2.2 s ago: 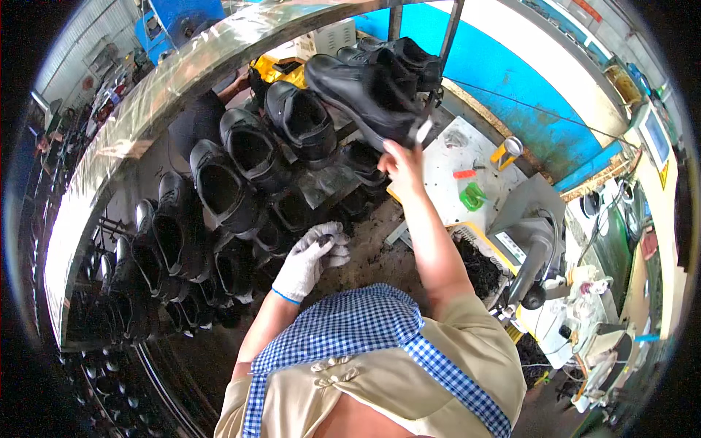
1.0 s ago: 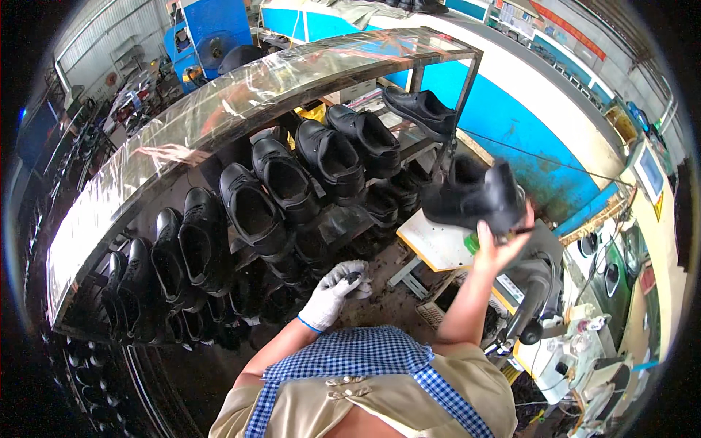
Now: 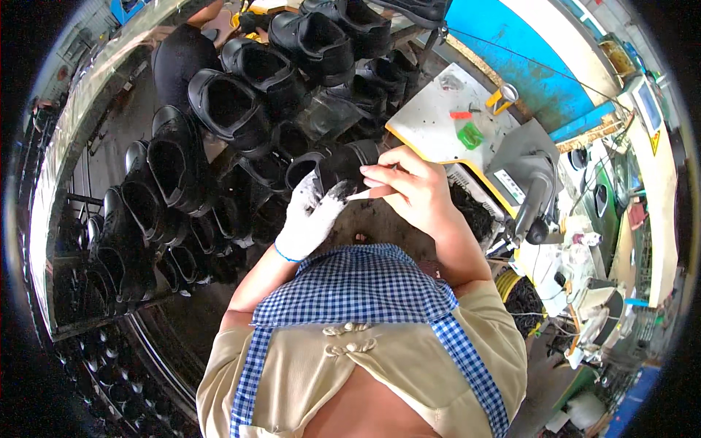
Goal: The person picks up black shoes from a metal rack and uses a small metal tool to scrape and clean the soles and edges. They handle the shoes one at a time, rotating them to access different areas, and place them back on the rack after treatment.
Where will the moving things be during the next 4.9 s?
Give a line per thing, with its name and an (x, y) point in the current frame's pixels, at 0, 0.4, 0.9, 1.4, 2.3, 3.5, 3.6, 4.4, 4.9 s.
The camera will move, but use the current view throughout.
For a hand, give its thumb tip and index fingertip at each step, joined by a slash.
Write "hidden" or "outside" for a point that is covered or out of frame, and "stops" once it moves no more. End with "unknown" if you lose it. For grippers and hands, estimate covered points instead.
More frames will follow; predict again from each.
black leather shoe: (334, 170) (343, 176) (346, 175) (350, 173) (375, 174) (380, 169) (387, 164) (402, 167) (400, 147)
small flat metal tool: (367, 194) (418, 158) (361, 204) (389, 222) (434, 212) (441, 206) (447, 203) (429, 189) (386, 192)
left hand: (343, 194)/(350, 163) (354, 192)/(357, 171) (364, 194)/(365, 171) (355, 187)/(360, 170) (376, 196)/(381, 170) (329, 143)/(333, 135) (326, 154)/(342, 168) (387, 178)/(394, 163) (377, 199)/(380, 186)
right hand: (373, 186)/(369, 172) (381, 171)/(388, 167) (382, 185)/(386, 180) (375, 227)/(379, 218) (411, 218)/(415, 216) (409, 243)/(423, 191) (410, 236)/(428, 190) (427, 196)/(433, 184) (408, 190)/(418, 188)

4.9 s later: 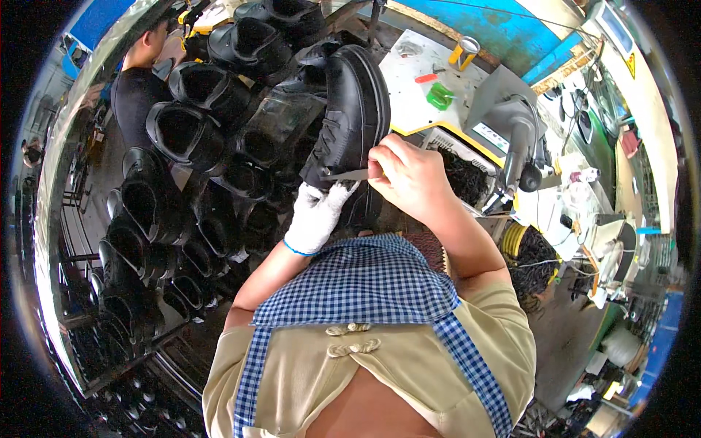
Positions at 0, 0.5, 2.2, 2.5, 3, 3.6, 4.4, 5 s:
black leather shoe: (350, 126) (360, 138) (349, 142) (366, 146) (353, 153) (322, 198) (316, 147) (353, 20)
small flat metal tool: (350, 175) (375, 172) (422, 136) (460, 125) (417, 136) (330, 151) hidden hidden
left hand: (345, 185)/(345, 171) (355, 182)/(354, 164) (340, 182)/(355, 159) (344, 213)/(347, 186) (323, 189)/(308, 144) (317, 179)/(309, 137) (258, 103)/(252, 84) (354, 125)/(356, 112)
right hand: (374, 168)/(382, 163) (378, 167)/(388, 164) (384, 144)/(398, 115) (412, 141)/(418, 122) (369, 152)/(375, 123) (373, 170)/(347, 147) (387, 199)/(396, 144) (373, 44)/(406, 23)

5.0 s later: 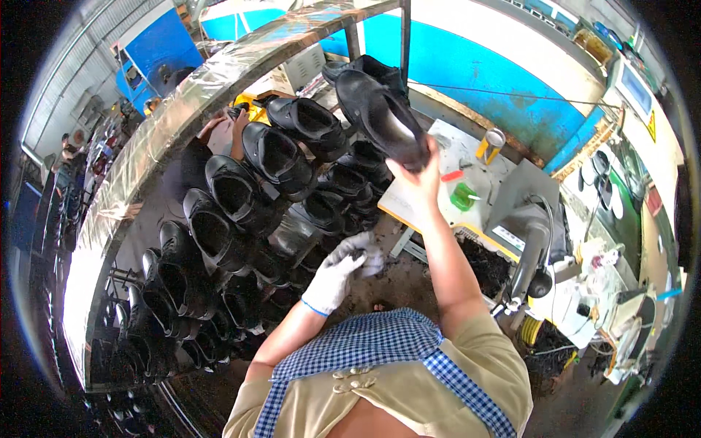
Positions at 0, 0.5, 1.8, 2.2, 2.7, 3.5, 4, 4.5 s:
black leather shoe: (381, 118) (336, 113) stops
black leather shoe: (216, 230) (216, 230) (311, 301) (288, 315) (280, 311) (296, 312) (298, 287) (312, 301)
small flat metal tool: hidden (405, 108) hidden (309, 300) (301, 294) (313, 301) hidden hidden
left hand: (361, 254)/(367, 235) (303, 288)/(304, 280) (309, 302)/(318, 294) (296, 316)/(295, 315) (288, 323)/(285, 326) (316, 320)/(311, 313) (305, 300)/(300, 303) (309, 319)/(307, 311)
right hand: (390, 162)/(424, 136) (391, 105)/(412, 97) (333, 301)/(330, 266) (301, 297)/(305, 294) (296, 291)/(302, 292) (329, 301)/(336, 299) (330, 330)/(334, 331) (334, 328)/(339, 269)

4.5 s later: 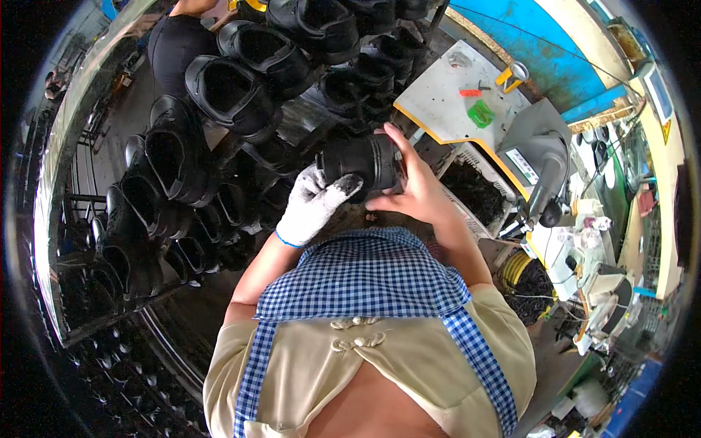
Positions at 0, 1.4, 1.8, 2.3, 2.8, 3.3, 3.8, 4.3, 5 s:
black leather shoe: (357, 164) (364, 167) (361, 158) (386, 170) (375, 177) (403, 156) (405, 159) (393, 163) (388, 172)
small flat metal tool: hidden hidden hidden hidden hidden (485, 117) (451, 103) (490, 118) (482, 123)
left hand: (358, 184)/(355, 174) (341, 161)/(321, 118) (359, 135)/(341, 91) (400, 127)/(394, 103) (393, 123)/(386, 111) (425, 108)/(415, 96) (426, 114)/(418, 98) (416, 118)/(408, 104) (411, 130)/(406, 116)
right hand: (374, 204)/(388, 133) (406, 170)/(394, 171) (372, 174)/(381, 133) (457, 134)/(449, 140) (493, 124)/(490, 127) (498, 127)/(496, 130) (476, 105)/(472, 106) (503, 126)/(500, 126) (492, 134)/(490, 135)

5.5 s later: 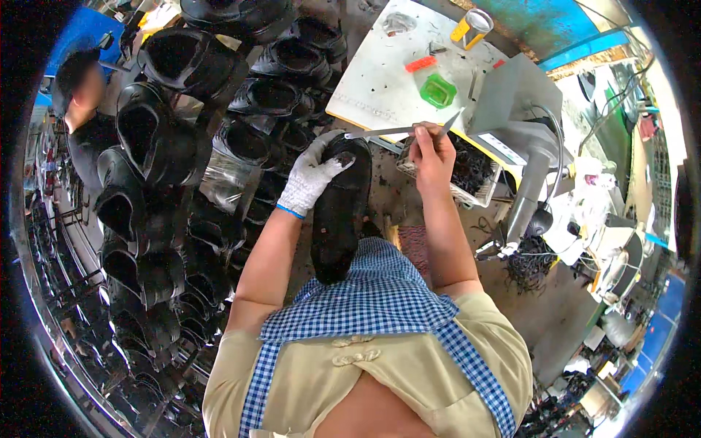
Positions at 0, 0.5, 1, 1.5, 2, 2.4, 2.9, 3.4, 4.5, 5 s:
black leather shoe: (341, 208) (343, 210) (326, 221) (307, 242) (295, 252) (288, 249) (286, 242) stops
small flat metal tool: (389, 131) (393, 134) (470, 100) (327, 184) (312, 183) (296, 179) (284, 172) (290, 165) (294, 172) (284, 170)
left hand: (350, 160)/(341, 134) (351, 164)/(344, 137) (317, 177)/(304, 146) (297, 214)/(276, 153) (289, 226)/(264, 160) (278, 219)/(253, 160) (273, 207)/(248, 156) (289, 211)/(263, 162) (286, 205)/(260, 158) (280, 201)/(252, 160)
right hand: (421, 128)/(417, 127) (434, 134)/(430, 132) (454, 103)/(460, 102) (382, 205)/(349, 185) (382, 207)/(329, 181) (344, 194)/(308, 175) (319, 197)/(301, 175) (319, 187)/(304, 167) (340, 194)/(317, 173) (322, 192)/(306, 173)

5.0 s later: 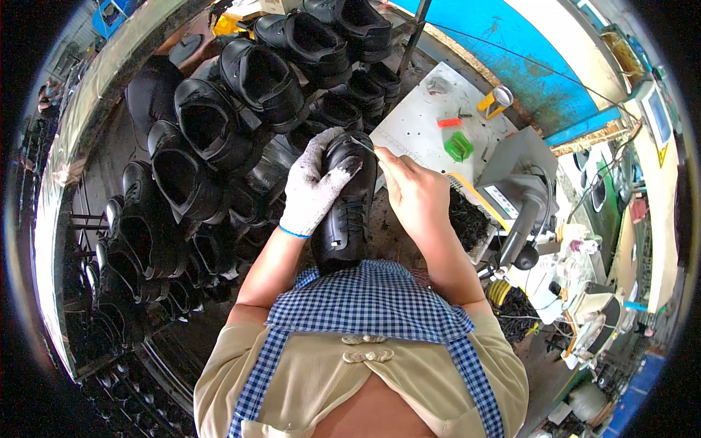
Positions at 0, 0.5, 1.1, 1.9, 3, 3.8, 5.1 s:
black leather shoe: (345, 201) (343, 202) (342, 203) (359, 209) (352, 206) (359, 210) (354, 206)
small flat metal tool: (365, 146) (363, 145) (364, 148) (385, 126) (378, 152) (392, 162) (392, 161)
left hand: (355, 166)/(339, 133) (351, 168)/(336, 134) (352, 168)/(337, 136) (374, 189)/(360, 145) (363, 177)/(353, 140) (377, 183)/(366, 145) (370, 176)/(355, 142)
right hand: (385, 170)/(380, 152) (385, 168)/(378, 149) (378, 166)/(378, 151) (399, 150)/(397, 134) (412, 173)/(396, 155) (431, 185)/(416, 169) (408, 173)/(402, 157)

